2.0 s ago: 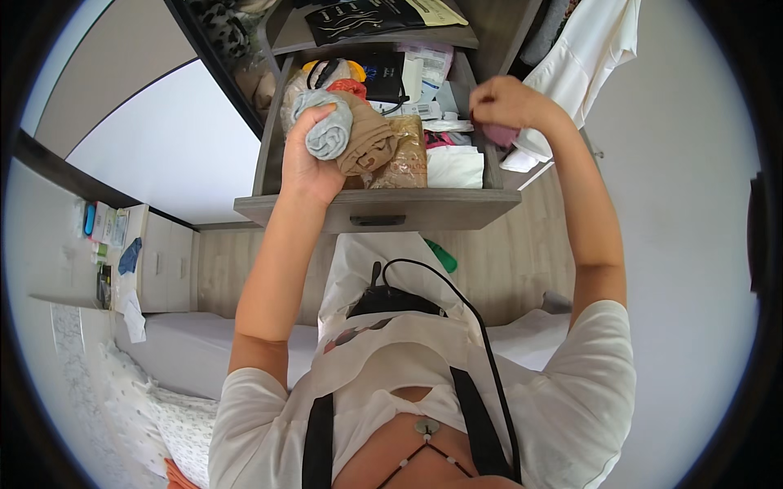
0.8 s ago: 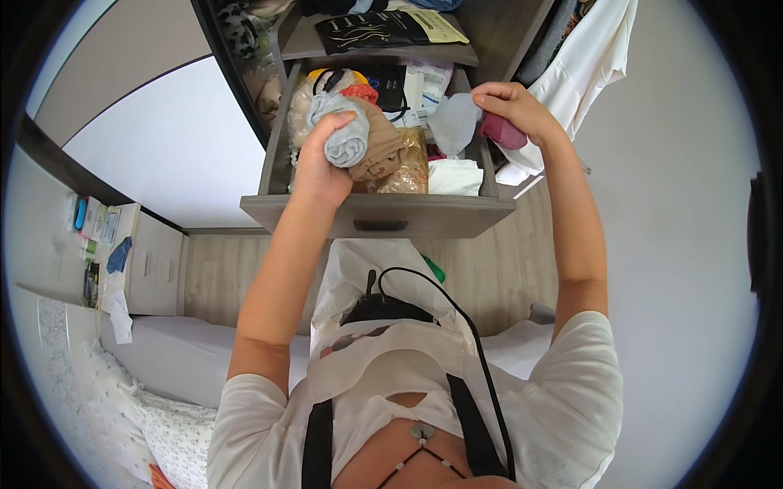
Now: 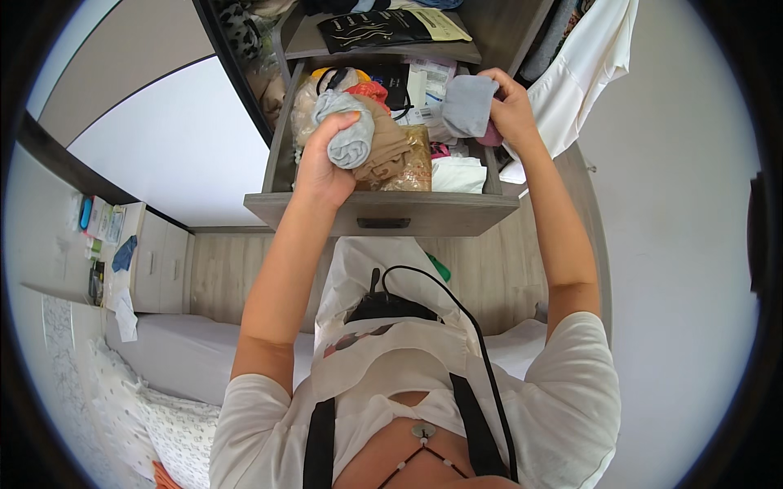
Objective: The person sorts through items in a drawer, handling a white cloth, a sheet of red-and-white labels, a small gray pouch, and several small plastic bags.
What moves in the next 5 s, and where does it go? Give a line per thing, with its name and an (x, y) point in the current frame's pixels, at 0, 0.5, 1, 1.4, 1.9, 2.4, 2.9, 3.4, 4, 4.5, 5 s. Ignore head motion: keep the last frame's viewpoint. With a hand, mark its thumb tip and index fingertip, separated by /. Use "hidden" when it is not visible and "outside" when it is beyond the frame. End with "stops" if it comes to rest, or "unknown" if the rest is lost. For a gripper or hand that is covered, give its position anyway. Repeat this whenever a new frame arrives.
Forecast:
bunch of rolled gray, tan and red socks: (361, 133) (362, 129) (355, 81) (321, 159) (320, 189) (332, 175) (330, 177) (326, 194) (322, 235) stops
rolled maroon sock: (491, 134) (511, 148) (461, 209) (455, 174) (432, 153) (400, 173) (391, 154) (386, 180) (422, 249) (425, 256) (439, 277)
small light gray cloth pouch: (469, 105) (434, 93) (434, 93) (434, 93) hidden hidden hidden hidden hidden hidden hidden
upper wooden drawer: (383, 214) (383, 214) (382, 170) (384, 138) (381, 96) (383, 87) stops
lower wooden drawer: hidden hidden hidden hidden (377, 130) (377, 130) (383, 133) (381, 150) (380, 210) (380, 222) (382, 248)
left hand: (351, 114)/(356, 106) (343, 116)/(352, 106) (326, 72)/(352, 56) (289, 158)/(319, 133) (302, 178)/(316, 168) (317, 164)/(328, 155) (318, 167)/(330, 163) (312, 184)/(324, 176) (307, 230)/(315, 218) stops
right hand: (473, 94)/(473, 88) (495, 110)/(489, 84) (450, 179)/(443, 156) (444, 142)/(437, 119) (423, 126)/(428, 82) (400, 146)/(400, 133) (393, 130)/(388, 138) (393, 154)/(386, 160) (401, 214)/(400, 197) (404, 226)/(404, 206) (412, 251)/(403, 241)

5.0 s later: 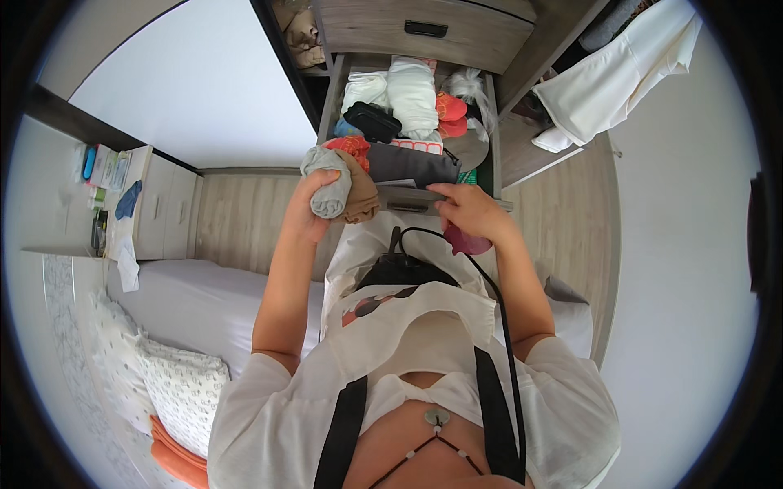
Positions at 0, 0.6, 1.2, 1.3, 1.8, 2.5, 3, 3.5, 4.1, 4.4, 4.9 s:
bunch of rolled gray, tan and red socks: (340, 180) (362, 143) (391, 121) (389, 123) (374, 91) (385, 74) (385, 74) (385, 74) (385, 74) hidden hidden
rolled maroon sock: (466, 238) (485, 153) (433, 136) (430, 136) (450, 84) (433, 81) stops
white cloth: (411, 95) (411, 95) (411, 95) (411, 95) (411, 95) (409, 102) (424, 99) (427, 113) (430, 113) (432, 130) (398, 119)
left hand: (332, 172)/(339, 153) (347, 126)/(358, 120) (373, 98)/(383, 97) (372, 103)/(381, 101) (351, 70)/(361, 75) (332, 106)/(331, 100) (355, 124)/(351, 108) (358, 135)/(361, 123) (384, 120)/(380, 94) (400, 106)/(412, 87) (354, 103)/(363, 106)
right hand: (441, 206)/(431, 194) (492, 137)/(481, 127) (459, 122)/(450, 119) (447, 137)/(442, 126) (468, 102)/(460, 96) (413, 110)/(421, 101) (475, 105)/(463, 107) (455, 137)/(456, 117) (461, 131)/(450, 121) (461, 157)/(451, 134) (458, 152)/(445, 146)

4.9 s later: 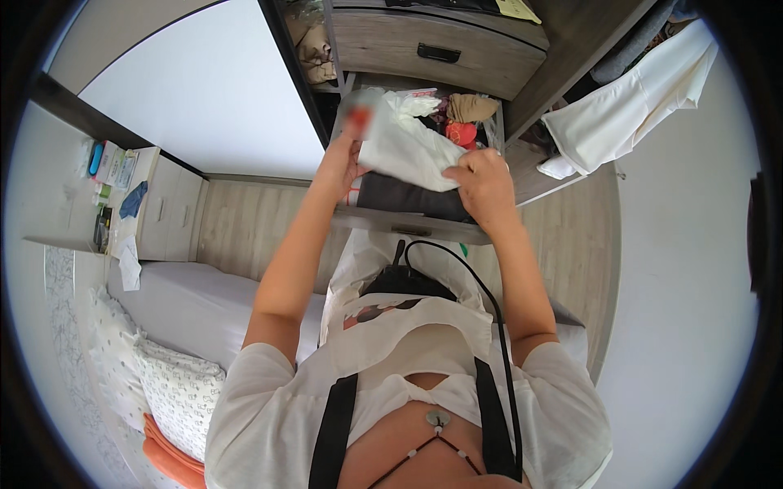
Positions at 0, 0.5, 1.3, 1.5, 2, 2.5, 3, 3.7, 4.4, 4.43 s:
white cloth: (409, 147) (405, 177) (440, 229) (458, 227) (470, 226) (462, 217) (443, 226) (383, 185) (398, 186) (398, 189)
left hand: (365, 124)/(374, 126) (380, 183)/(395, 165) (419, 231)/(427, 220) (403, 212)/(402, 171) (410, 200)/(409, 166) (357, 153)/(358, 139) (349, 183)/(344, 161) (368, 207)/(375, 193) (372, 232)/(391, 221) (371, 232)/(389, 223)
right hand: (464, 180)/(453, 173) (467, 215)/(458, 212) (465, 198)/(464, 186) (520, 221)/(511, 202) (538, 226)/(524, 214) (568, 221)/(554, 206) (545, 218)/(533, 208) (451, 164)/(445, 151) (433, 202)/(418, 162) (432, 201)/(417, 165)

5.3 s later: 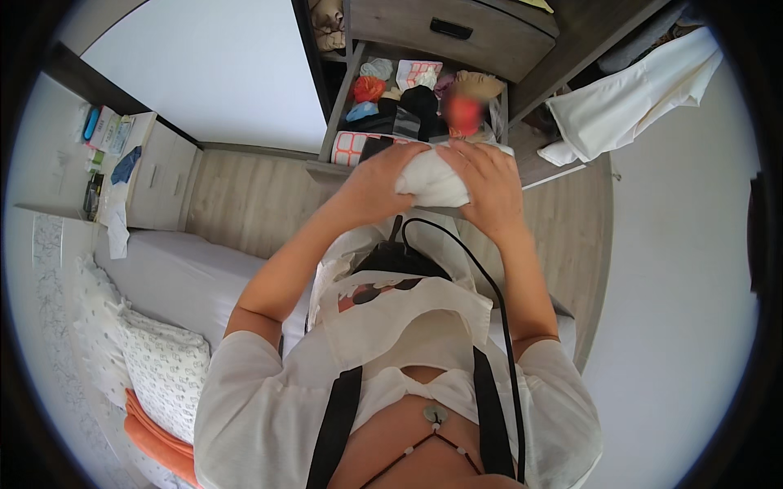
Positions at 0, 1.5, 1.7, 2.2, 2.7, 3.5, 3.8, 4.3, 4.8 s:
white cloth: (436, 176) (312, 90) (313, 100) (310, 101) (313, 95) (311, 88) (343, 91) (324, 97) (325, 93)
flat dark gray pouch: hidden (415, 165) (415, 165) (409, 168) (470, 126) (432, 160) stops
sheet of large red-and-white labels: (351, 148) (351, 148) (351, 148) (369, 147) (450, 64) (385, 134) stops
sheet of small red-and-white labels: (418, 75) (418, 75) (418, 75) (418, 75) (418, 75) (418, 75) (418, 75) (410, 77) (446, 66)
left hand: (412, 198)/(427, 150) (295, 130)/(275, 103) (296, 137)/(276, 111) (296, 141)/(277, 115) (297, 134)/(279, 110) (292, 130)/(280, 104) (311, 127)/(303, 99) (303, 133)/(292, 111) (309, 127)/(299, 107)
right hand: (459, 190)/(447, 153) (417, 138)/(413, 134) (424, 143)/(419, 133) (434, 173)/(428, 146) (499, 125)/(497, 119) (452, 143)/(447, 128) (470, 123)/(465, 112) (429, 79)/(420, 68) (475, 88)/(470, 70)

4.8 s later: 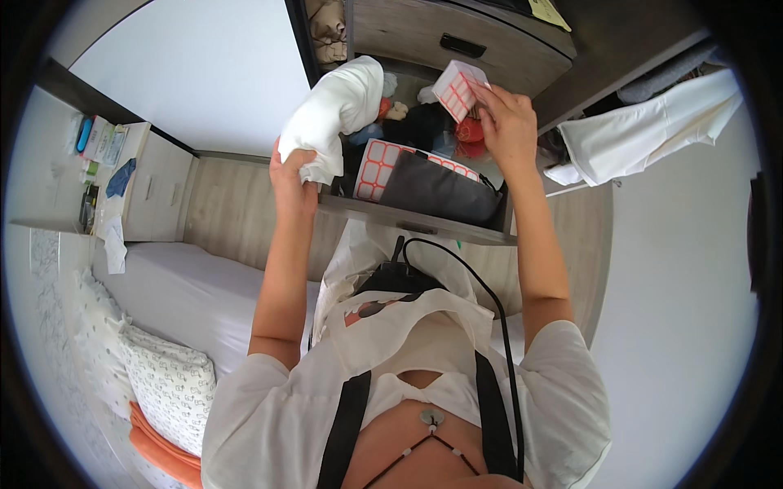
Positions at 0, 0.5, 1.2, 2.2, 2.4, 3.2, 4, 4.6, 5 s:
white cloth: (328, 115) (324, 127) (440, 117) (450, 143) (456, 142) (426, 248) (408, 247) (415, 263) (415, 263)
sheet of small red-and-white labels: (459, 90) (429, 197) (433, 196) (433, 196) (433, 196) (433, 196) (433, 196) (433, 196) (422, 204)
left hand: (311, 153)/(299, 129) (306, 166)/(292, 138) (395, 128)/(402, 91) (398, 114)/(406, 101) (389, 108)/(408, 110) (377, 223)/(375, 194) (368, 246)/(369, 233) (380, 199)/(386, 193) (386, 167)/(393, 160)
right hand: (486, 111)/(482, 92) (443, 193)/(437, 170) (484, 197)/(485, 180) (500, 150)/(492, 136) (514, 140)/(501, 129) (471, 248)/(494, 225) (446, 248)/(453, 235) (474, 208)/(476, 199) (436, 204)/(435, 195)

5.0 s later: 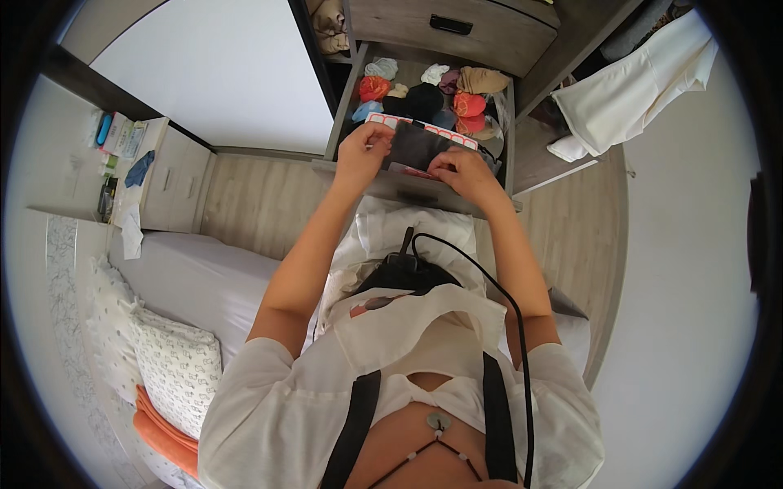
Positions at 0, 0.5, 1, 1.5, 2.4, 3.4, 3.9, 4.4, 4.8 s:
sheet of large red-and-white labels: (406, 123) (396, 124) (423, 102) (419, 92) (409, 95) (400, 99) (409, 112) (413, 111) (408, 96)
sheet of small red-and-white labels: (420, 172) (433, 135) (468, 106) (496, 97) (444, 127) (450, 143) (495, 154) (479, 141) (458, 135)
left hand: (385, 141)/(392, 134) (383, 138)/(390, 133) (379, 132)/(384, 128) (409, 105)/(418, 95) (397, 105)/(413, 106) (385, 101)/(403, 101) (391, 102)/(410, 106) (411, 114)/(427, 108) (447, 145)/(452, 128)
right hand: (437, 176)/(435, 168) (452, 139)/(453, 136) (487, 116)/(481, 116) (493, 115)/(482, 106) (485, 138)/(491, 113) (488, 154)/(499, 152) (529, 134)/(523, 142) (516, 123)/(512, 123) (491, 116)/(496, 109)

